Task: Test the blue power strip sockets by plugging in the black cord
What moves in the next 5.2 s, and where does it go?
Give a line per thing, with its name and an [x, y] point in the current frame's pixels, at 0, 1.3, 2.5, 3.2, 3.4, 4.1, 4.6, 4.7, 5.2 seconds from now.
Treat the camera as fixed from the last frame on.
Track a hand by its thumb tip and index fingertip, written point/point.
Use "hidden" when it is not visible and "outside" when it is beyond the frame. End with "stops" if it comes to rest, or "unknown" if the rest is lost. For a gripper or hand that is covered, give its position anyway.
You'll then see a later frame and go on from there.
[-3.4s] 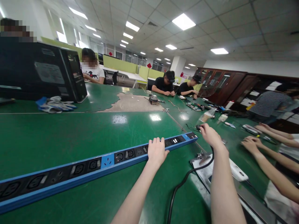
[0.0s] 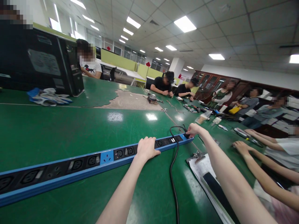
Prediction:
right hand: [186, 134]/[189, 134] [185, 134]/[189, 133] [185, 130]/[187, 133] [183, 129]/[187, 133] [185, 127]/[189, 131] [192, 130]/[193, 132] [193, 133]/[195, 133] stops

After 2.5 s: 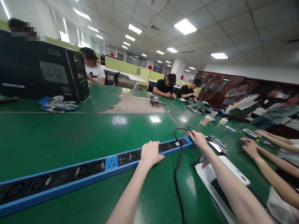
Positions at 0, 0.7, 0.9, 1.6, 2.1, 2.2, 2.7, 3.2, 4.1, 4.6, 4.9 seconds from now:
right hand: [189, 133]/[192, 136] [187, 132]/[191, 136] [189, 130]/[193, 134] [196, 132]/[198, 135] [198, 136]/[200, 136] [196, 136]/[198, 135] [195, 137]/[198, 135] [198, 135]/[198, 134] [199, 135]/[199, 134] [197, 134]/[198, 134] [196, 135]/[199, 135]

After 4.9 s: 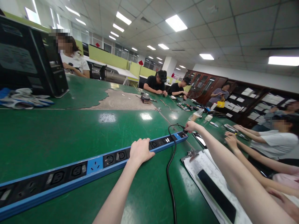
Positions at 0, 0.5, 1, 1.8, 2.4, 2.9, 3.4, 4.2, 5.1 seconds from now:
black power cord with plug: [170, 162] [171, 163] [170, 162] [172, 162] [171, 161] [169, 159] [162, 179] hidden hidden
left hand: [154, 152]/[150, 143] [155, 152]/[150, 143] [155, 152]/[150, 143] [153, 153]/[149, 145] [154, 153]/[150, 143] [155, 154]/[150, 144] [148, 136]/[151, 118] unknown
right hand: [185, 131]/[188, 131] [184, 132]/[187, 133] [184, 132]/[185, 133] [183, 131]/[184, 131] [184, 130]/[185, 130] [197, 113]/[198, 114] [179, 135]/[175, 125] unknown

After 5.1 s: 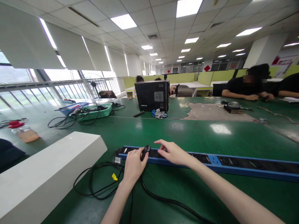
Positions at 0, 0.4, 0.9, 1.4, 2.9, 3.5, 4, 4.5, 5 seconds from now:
black power cord with plug: [156, 197] [150, 194] [150, 192] [163, 182] [158, 191] [158, 188] [163, 185] [162, 184] [160, 180]
left hand: [147, 153]/[146, 150] [140, 150]/[145, 147] [138, 148]/[140, 150] [136, 148]/[139, 149] unknown
right hand: [160, 151]/[156, 145] [145, 150]/[147, 147] [145, 150]/[146, 146] [145, 150]/[144, 148] [147, 150]/[149, 148] [148, 151]/[148, 149] [147, 151]/[146, 149] [146, 149]/[145, 149] [142, 149]/[142, 150]

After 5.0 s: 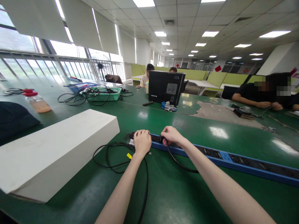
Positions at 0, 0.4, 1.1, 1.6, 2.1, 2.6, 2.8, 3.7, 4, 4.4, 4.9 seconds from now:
black power cord with plug: [180, 165] [172, 178] [173, 175] [169, 180] [172, 181] [172, 179] [172, 180] [167, 179] [168, 179] [174, 169] [172, 169]
right hand: [162, 135]/[161, 136] [161, 137]/[162, 136] [162, 134]/[164, 134] [160, 136]/[161, 135] [166, 140]/[165, 139] [166, 139]/[166, 139] [166, 142]/[165, 138] [165, 141]/[162, 134] [165, 140]/[163, 135] [169, 132]/[168, 127] [181, 138]/[178, 133]

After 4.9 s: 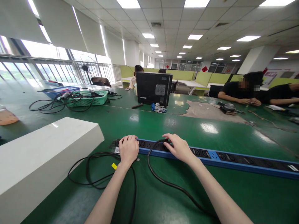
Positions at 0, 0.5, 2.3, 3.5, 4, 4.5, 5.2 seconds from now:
black power cord with plug: [159, 179] [161, 175] [249, 215] [168, 182] [160, 173] [163, 174] [157, 171]
left hand: [137, 140]/[139, 140] [161, 154]/[160, 156] unknown
right hand: [167, 143]/[164, 137] [173, 134]/[173, 129] [295, 99]/[288, 106] [186, 135]/[186, 135] [169, 139]/[170, 136] [167, 138]/[166, 135] [159, 140]/[158, 138]

